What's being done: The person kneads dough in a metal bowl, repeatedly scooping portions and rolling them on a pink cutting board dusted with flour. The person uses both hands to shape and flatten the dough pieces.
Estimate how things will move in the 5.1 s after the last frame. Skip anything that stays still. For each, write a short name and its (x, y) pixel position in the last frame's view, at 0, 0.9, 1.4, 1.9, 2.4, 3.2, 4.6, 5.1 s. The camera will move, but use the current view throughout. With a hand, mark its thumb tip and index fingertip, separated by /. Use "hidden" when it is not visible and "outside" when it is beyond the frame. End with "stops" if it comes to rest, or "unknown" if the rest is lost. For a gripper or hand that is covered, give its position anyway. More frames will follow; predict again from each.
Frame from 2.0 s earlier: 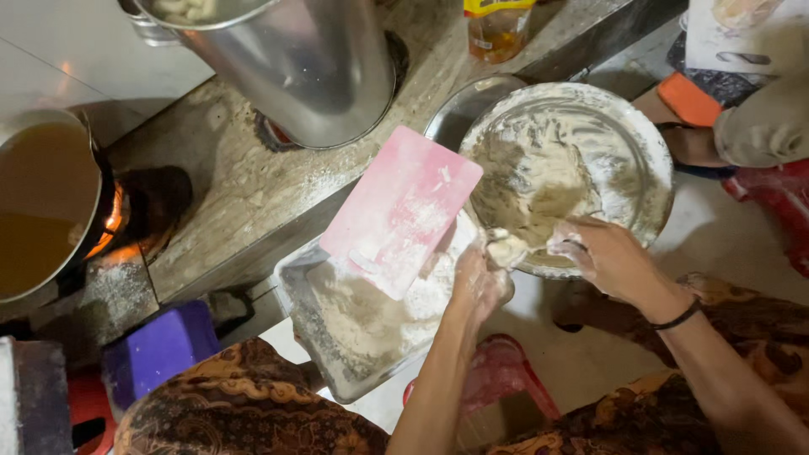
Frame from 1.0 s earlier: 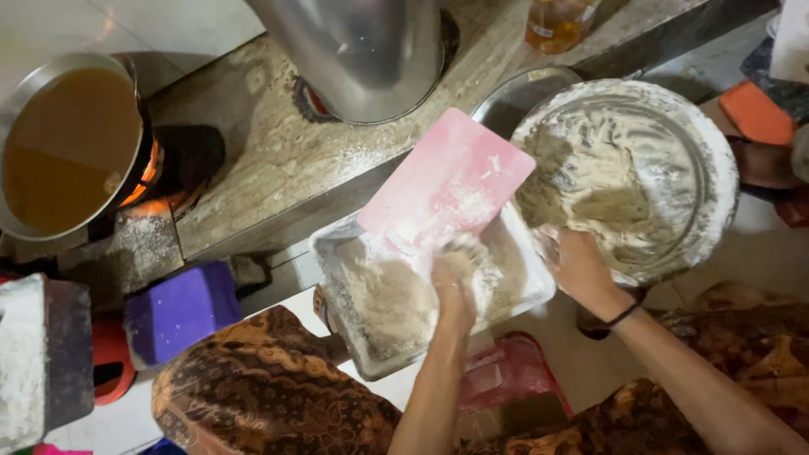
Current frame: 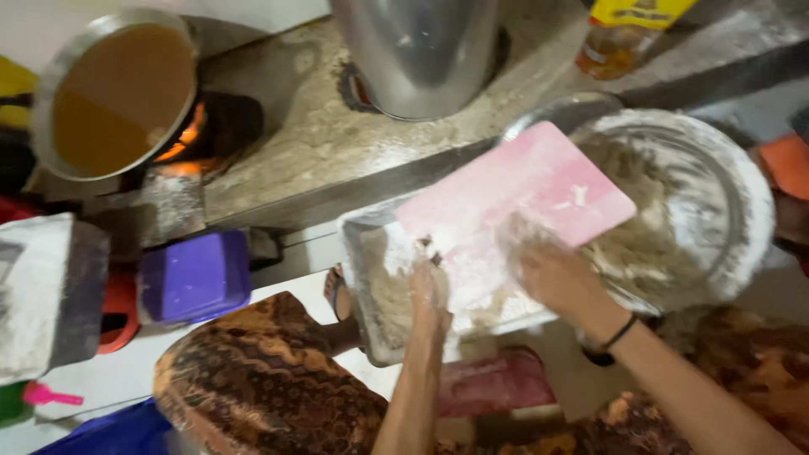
pink cutting board: (512, 212) (507, 229) (398, 126) (391, 131) (474, 202) (474, 202) (474, 202) (495, 216)
metal spoon: hidden hidden hidden hidden (605, 259) (607, 282) hidden hidden
small dough piece: (516, 240) (531, 247) (435, 66) hidden hidden hidden hidden hidden
small dough piece: hidden hidden hidden hidden (589, 252) (570, 268) (532, 248) (514, 240)
left hand: (422, 245)/(440, 246) (394, 242)/(409, 232) (382, 218)/(367, 200) (383, 214)/(380, 203) (409, 277)/(405, 267) (545, 261)/(553, 260) (425, 256)/(416, 261) (414, 256)/(429, 245)
right hand: (503, 275)/(505, 259) (534, 281)/(531, 228) (554, 251)/(561, 206) (635, 296)/(625, 297) (623, 279)/(618, 276) (644, 302)/(648, 297) (564, 247)/(553, 234) (520, 264)/(522, 250)

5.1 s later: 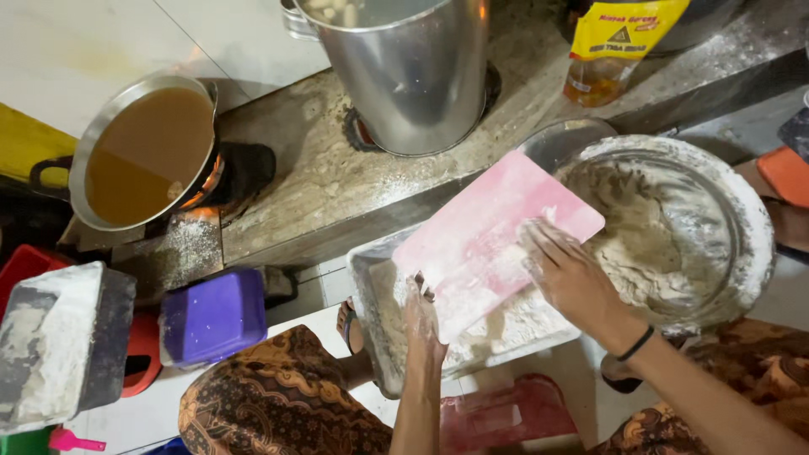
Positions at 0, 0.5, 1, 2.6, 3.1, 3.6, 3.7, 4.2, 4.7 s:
pink cutting board: (496, 240) (503, 234) (510, 239) (398, 187) (459, 227) stops
small dough piece: (513, 262) (495, 257) (518, 249) hidden hidden hidden hidden hidden hidden
small dough piece: hidden hidden hidden hidden hidden hidden hidden (578, 273) (558, 272)
left hand: (420, 282)/(434, 272) (414, 275)/(424, 266) (407, 272)/(417, 266) (384, 268)/(385, 257) (407, 290)/(408, 291) (486, 324)/(477, 325) (484, 324)/(473, 322) (530, 278)/(548, 269) (515, 253)/(527, 242)
right hand: (521, 284)/(522, 270) (494, 296)/(492, 261) (508, 297)/(514, 247) (636, 317)/(629, 326) (620, 306)/(621, 316) (603, 301)/(601, 308) (594, 309)/(594, 311) (650, 306)/(642, 276) (643, 292)/(641, 276)

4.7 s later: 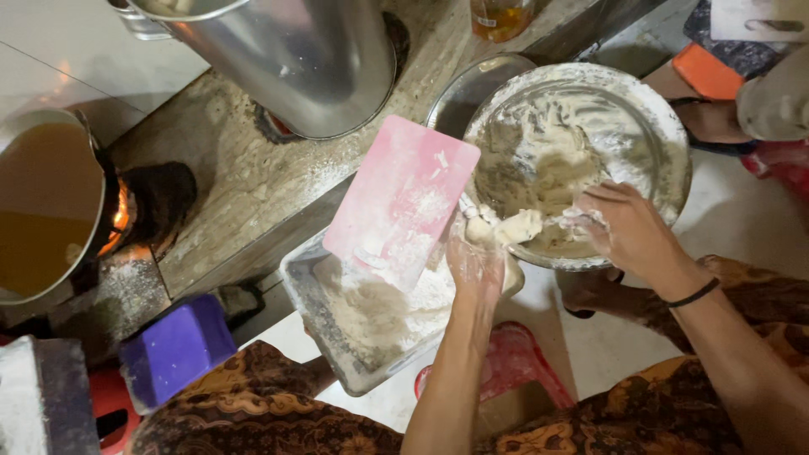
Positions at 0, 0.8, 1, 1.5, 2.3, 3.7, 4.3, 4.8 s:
pink cutting board: (402, 202) (411, 197) (422, 195) (446, 202) (443, 211) (391, 207) (410, 201) (410, 201)
small dough piece: (498, 229) (470, 227) (459, 203) (431, 238) (449, 229) hidden hidden hidden
left hand: (455, 219)/(463, 206) (391, 284)/(395, 291) (378, 266)/(386, 267) (365, 269)/(372, 254) (345, 263)/(353, 252) (366, 263)/(366, 261) (449, 298)/(440, 292) (480, 247)/(474, 236)
right hand: (579, 229)/(575, 213) (493, 216)/(484, 215) (470, 215)/(480, 228) (442, 276)/(426, 242) (460, 283)/(441, 226) (571, 260)/(577, 262) (569, 246)/(572, 248) (574, 247)/(598, 238)

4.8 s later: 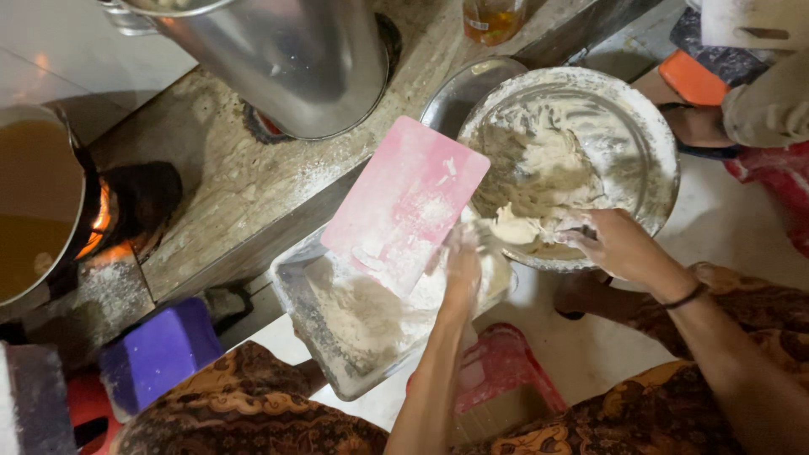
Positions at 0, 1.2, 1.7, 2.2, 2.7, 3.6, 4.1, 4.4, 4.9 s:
pink cutting board: (406, 203) (406, 203) (428, 203) (430, 215) (442, 206) (385, 217) (212, 109) (362, 200) (398, 202)
small dough piece: (512, 227) (465, 233) (445, 219) (440, 220) (439, 214) (422, 169) outside hidden hidden
left hand: (474, 247)/(468, 236) (416, 251)/(435, 242) (367, 243)/(388, 246) (356, 274)/(359, 260) (357, 268)/(366, 255) (338, 269)/(358, 264) (238, 193)/(243, 175) (332, 271)/(335, 258) (437, 294)/(436, 286)
right hand: (566, 247)/(589, 238) (469, 235)/(459, 230) (444, 253)/(439, 235) (446, 260)/(441, 238) (439, 273)/(439, 231) (450, 250)/(442, 187) (529, 233)/(525, 233) (550, 245)/(556, 253) (544, 246)/(545, 248)

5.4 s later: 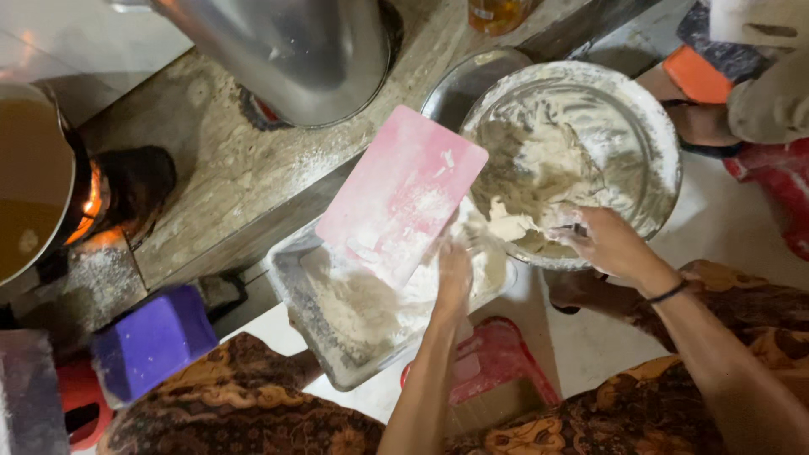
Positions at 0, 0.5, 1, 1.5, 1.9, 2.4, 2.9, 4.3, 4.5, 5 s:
pink cutting board: (402, 195) (402, 195) (402, 195) (402, 173) (415, 169) (344, 138) (440, 187) (439, 207) (445, 224) (454, 218)
small dough piece: (508, 224) (493, 232) (429, 239) (480, 220) (484, 205) (480, 205) (427, 227) (453, 225) (448, 249) (457, 233)
left hand: (467, 250)/(463, 241) (459, 220)/(472, 215) (413, 237)/(430, 231) (386, 258)/(363, 278) (373, 236)/(364, 233) (352, 250)/(345, 251) (366, 256)/(370, 251) (332, 258)/(341, 247) (326, 255)/(333, 244) (345, 251)/(356, 241)
right hand: (552, 236)/(556, 229) (566, 235)/(573, 231) (532, 253)/(536, 255) (504, 221)/(500, 211) (506, 196)/(501, 203) (486, 193)/(484, 201) (437, 244)/(438, 242) (462, 275)/(457, 214) (466, 280)/(451, 231) (456, 279)/(460, 220)

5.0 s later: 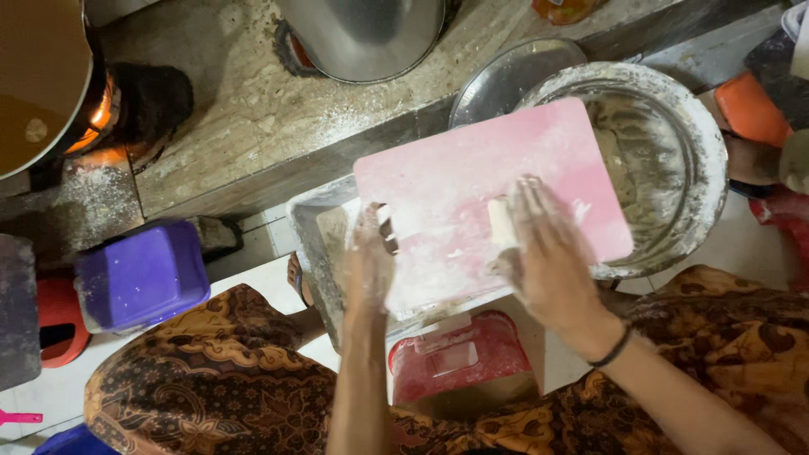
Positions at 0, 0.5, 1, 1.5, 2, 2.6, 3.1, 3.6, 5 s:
pink cutting board: (490, 206) (490, 191) (484, 207) (310, 16) (348, 116) (426, 178) (430, 174) (430, 174) (442, 171)
small dough piece: (502, 222) (502, 195) (507, 206) outside hidden hidden hidden hidden hidden
small dough piece: hidden hidden hidden hidden hidden hidden hidden (549, 224) (498, 198)
left hand: (369, 219)/(379, 211) (371, 222)/(379, 215) (355, 229)/(372, 217) (280, 122)/(278, 116) (334, 200)/(337, 201) (423, 269)/(409, 276) (448, 281)/(444, 276) (540, 228)/(543, 217) (388, 213)/(396, 216)
right hand: (491, 269)/(508, 209) (489, 255)/(501, 194) (496, 241)/(503, 185) (531, 190)/(545, 125) (584, 237)/(576, 242) (570, 243)/(567, 232) (569, 261)/(573, 253) (627, 250)/(620, 244) (512, 208)/(504, 194)

